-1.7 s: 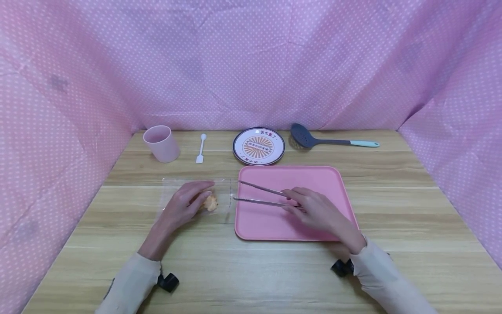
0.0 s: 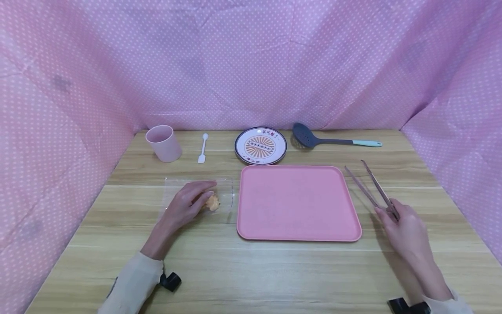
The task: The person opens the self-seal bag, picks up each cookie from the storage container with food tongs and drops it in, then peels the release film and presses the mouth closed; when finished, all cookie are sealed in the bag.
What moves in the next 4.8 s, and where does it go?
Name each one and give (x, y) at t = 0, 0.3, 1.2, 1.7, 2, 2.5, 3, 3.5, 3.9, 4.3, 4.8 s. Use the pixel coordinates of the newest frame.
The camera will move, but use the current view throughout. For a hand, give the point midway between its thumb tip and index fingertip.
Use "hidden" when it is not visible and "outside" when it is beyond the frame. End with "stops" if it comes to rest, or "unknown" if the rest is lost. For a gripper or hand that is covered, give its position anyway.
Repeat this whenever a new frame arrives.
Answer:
metal food tongs: (381, 201) (385, 205) (388, 212) (387, 212) (391, 218) stops
left hand: (210, 191) (210, 191) (211, 191) (210, 191) (210, 190) (210, 190) (210, 191) (210, 191) (210, 191) (209, 181) (219, 175)
right hand: (384, 209) (390, 213) (391, 215) (387, 210) (356, 202) (274, 208) (228, 215) (218, 217) stops

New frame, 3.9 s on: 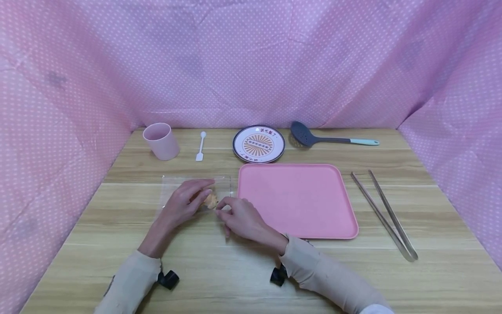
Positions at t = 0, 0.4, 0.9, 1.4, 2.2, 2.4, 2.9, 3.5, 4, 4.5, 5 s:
clear self-seal bag with cookies: (209, 199) (205, 198) (204, 198) (205, 198) (209, 191) (215, 185) (246, 187) (256, 190) (261, 187) (264, 194) (270, 200)
left hand: (208, 189) (207, 179) (217, 173) (222, 178) (204, 157) (201, 152) (216, 147) (233, 154) (235, 158) (249, 164) (260, 168)
right hand: (212, 215) (213, 215) (212, 214) (213, 215) (225, 197) (235, 191) (275, 176) (293, 172) (305, 160) (311, 155) (270, 167)

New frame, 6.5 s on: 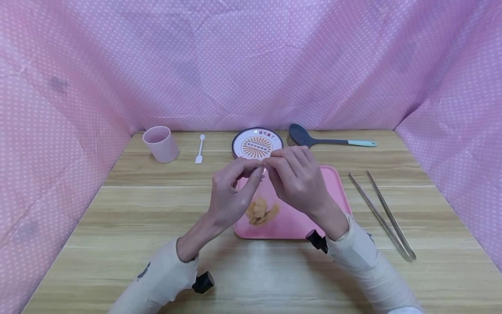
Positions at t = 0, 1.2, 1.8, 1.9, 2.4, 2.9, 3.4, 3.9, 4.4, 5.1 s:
clear self-seal bag with cookies: (263, 199) (265, 199) (268, 195) (269, 193) (269, 191) (268, 189) stops
thin clear release film strip: hidden hidden (279, 160) (282, 159) (299, 157) (309, 158) (319, 160) (327, 162) (335, 164) (341, 166)
right hand: (266, 160) (274, 157) (288, 150) (292, 148) (319, 146) (336, 147) (346, 148) (359, 152) (370, 156) (379, 159)

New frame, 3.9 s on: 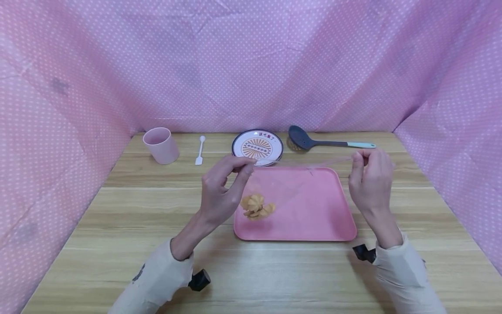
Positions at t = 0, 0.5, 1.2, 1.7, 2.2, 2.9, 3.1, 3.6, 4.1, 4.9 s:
thin clear release film strip: (327, 163) (333, 166) (340, 168) hidden hidden (364, 194) (363, 201) (366, 195) (364, 193) (372, 195)
right hand: (359, 153) (370, 158) (378, 161) (387, 162) (389, 172) (389, 177) (392, 178) (393, 178) (394, 180) (398, 173)

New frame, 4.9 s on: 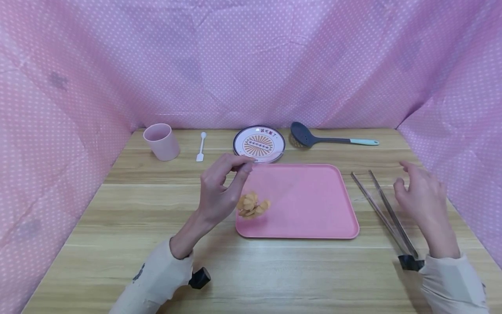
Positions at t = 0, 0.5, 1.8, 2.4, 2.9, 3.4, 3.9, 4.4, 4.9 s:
clear self-seal bag with cookies: (261, 188) (262, 189) (262, 189) (267, 188) (271, 190) stops
left hand: (249, 165) (251, 166) (246, 164) (231, 158) (230, 158) (229, 158) (229, 153) (223, 165) (227, 168)
right hand: (403, 171) (392, 174) (295, 182) (307, 177) (309, 174) (310, 170) (312, 170) (313, 177) (315, 176)

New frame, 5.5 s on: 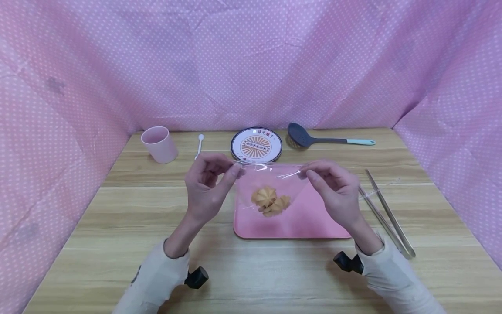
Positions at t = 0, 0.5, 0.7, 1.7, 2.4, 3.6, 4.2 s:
left hand: (230, 165) (228, 160) (232, 157) (252, 161) (261, 164) (250, 168) (241, 164)
right hand: (307, 173) (306, 169) (307, 166) (283, 170) (270, 181) (282, 183) (294, 183)

